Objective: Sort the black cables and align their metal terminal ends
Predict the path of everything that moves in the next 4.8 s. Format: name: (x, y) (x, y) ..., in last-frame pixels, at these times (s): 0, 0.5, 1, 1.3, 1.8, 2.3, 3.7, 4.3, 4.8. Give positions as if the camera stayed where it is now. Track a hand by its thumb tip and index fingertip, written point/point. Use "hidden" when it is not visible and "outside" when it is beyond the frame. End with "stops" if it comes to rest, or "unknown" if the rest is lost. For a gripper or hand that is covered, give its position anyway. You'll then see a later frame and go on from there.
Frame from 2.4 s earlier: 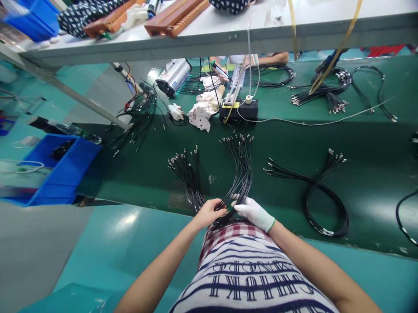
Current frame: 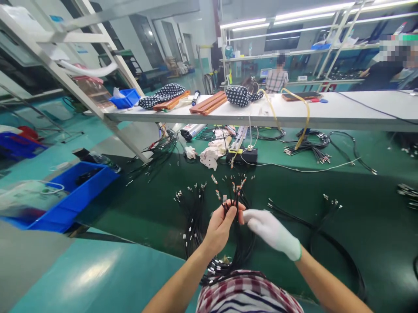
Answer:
small bundle of black cables: (236, 224) (244, 219) (249, 223) (250, 222) (248, 220) (251, 222) hidden (304, 290) (296, 289)
left hand: (237, 206)/(244, 210) (244, 203)/(250, 208) (252, 211)/(259, 217) (251, 210)/(261, 212) (252, 204)/(256, 222) (260, 210)/(261, 219) (218, 212)/(220, 233) (231, 217)/(230, 217) (231, 199)/(234, 202)
right hand: (247, 219)/(240, 223) (249, 195)/(249, 199) (259, 185)/(257, 173) (258, 186)/(255, 188) (255, 199)/(251, 202) (263, 196)/(255, 170) unknown

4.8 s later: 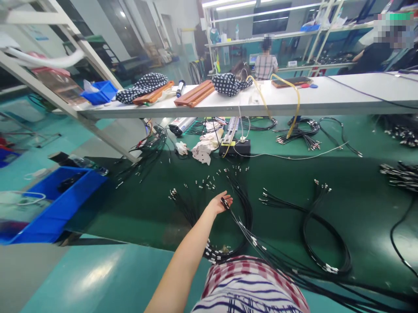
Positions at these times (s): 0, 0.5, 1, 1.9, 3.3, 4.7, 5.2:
small bundle of black cables: (291, 268) (298, 247) (261, 199) (262, 198) (262, 201) (262, 199) (258, 199)
left hand: (227, 191)/(230, 195) (252, 195)/(248, 204) (255, 207)/(253, 216) (260, 203)/(259, 201) (260, 210)/(254, 219) (265, 208)/(254, 218) (261, 210)/(253, 216)

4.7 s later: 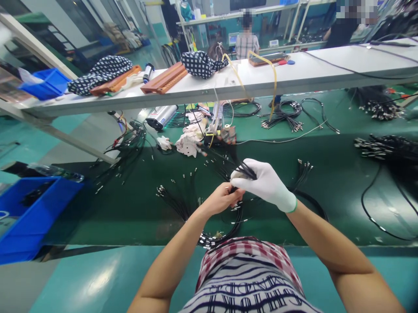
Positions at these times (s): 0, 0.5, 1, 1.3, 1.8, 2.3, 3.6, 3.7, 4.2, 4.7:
small bundle of black cables: (243, 181) (239, 181) (246, 179) (245, 176) (244, 175) (227, 196) (302, 197) (314, 209) (320, 227) (305, 204)
left hand: (247, 189)/(238, 201) (244, 192)/(237, 199) (248, 190)/(238, 202) (244, 188)/(239, 201) (244, 188)/(244, 197) (195, 146)/(199, 159) outside outside (326, 230)/(324, 205) (301, 195)/(299, 186)
right hand: (236, 180)/(237, 179) (232, 187)/(240, 192) (235, 177)/(234, 176) (234, 176)/(234, 174) (237, 173)/(235, 174) (246, 153)/(248, 163) (276, 221)/(275, 193) (279, 211)/(271, 197) (327, 209)/(323, 215) (328, 215)/(324, 210)

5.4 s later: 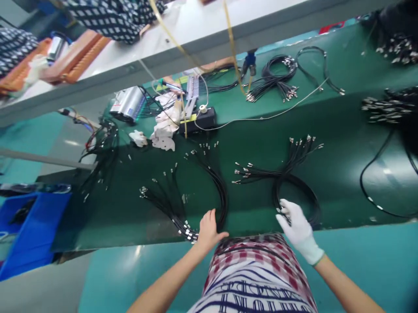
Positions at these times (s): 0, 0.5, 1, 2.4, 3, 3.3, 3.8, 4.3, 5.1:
small bundle of black cables: hidden (206, 222) (192, 223) (187, 226) (187, 223) (188, 223) (160, 225) (201, 217) (148, 238)
large bundle of black cables: (199, 233) (171, 250) (150, 256) (152, 258) (157, 253) (158, 252) (189, 244) (181, 251) (181, 251)
left hand: (227, 229)/(221, 209) (196, 245)/(199, 242) (182, 236)/(186, 235) (181, 249)/(182, 247) (179, 245)/(179, 245) (179, 245)/(178, 244) (160, 238)/(161, 233) (190, 261)/(196, 261) (99, 220)/(127, 213)
right hand: (281, 215)/(283, 201) (207, 241)/(207, 225) (184, 238)/(191, 239) (185, 242)/(185, 235) (187, 240)/(190, 231) (188, 238)/(193, 230) (218, 231)/(225, 228) (197, 179)/(192, 182) (170, 231)/(165, 224)

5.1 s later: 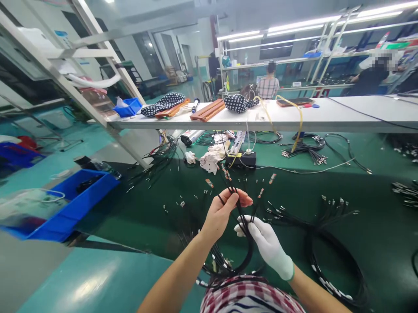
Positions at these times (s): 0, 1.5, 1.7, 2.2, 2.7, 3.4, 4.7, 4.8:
small bundle of black cables: (243, 222) (243, 218) (249, 217) (252, 215) (250, 212) (252, 211) (245, 217) (244, 217)
left hand: (238, 193)/(246, 197) (248, 200)/(250, 206) (257, 205)/(254, 212) (256, 213)/(257, 216) (254, 212)/(254, 216) (266, 204)/(262, 209) (259, 207)/(257, 207) (259, 207)/(257, 207)
right hand: (250, 225)/(239, 221) (260, 204)/(257, 202) (257, 194)/(254, 183) (263, 201)/(259, 198) (270, 193)/(261, 184) (263, 192)/(259, 199) (263, 198)/(258, 200) (263, 198)/(259, 200)

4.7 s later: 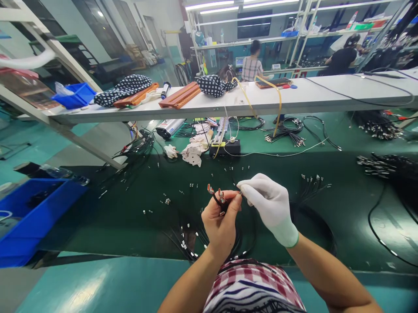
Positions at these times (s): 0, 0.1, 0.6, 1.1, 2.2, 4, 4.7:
small bundle of black cables: (225, 209) (225, 209) (224, 209) (235, 202) (236, 214) (274, 235) (243, 210)
left hand: (240, 197)/(238, 197) (240, 197)/(238, 196) (237, 196)/(236, 198) (252, 199)/(246, 205) (248, 186)/(234, 203) (236, 197)/(240, 199) (248, 227)/(251, 237)
right hand: (244, 187)/(239, 189) (243, 186)/(239, 189) (243, 188)/(237, 190) (245, 179)/(236, 176) (264, 209)/(223, 173) unknown

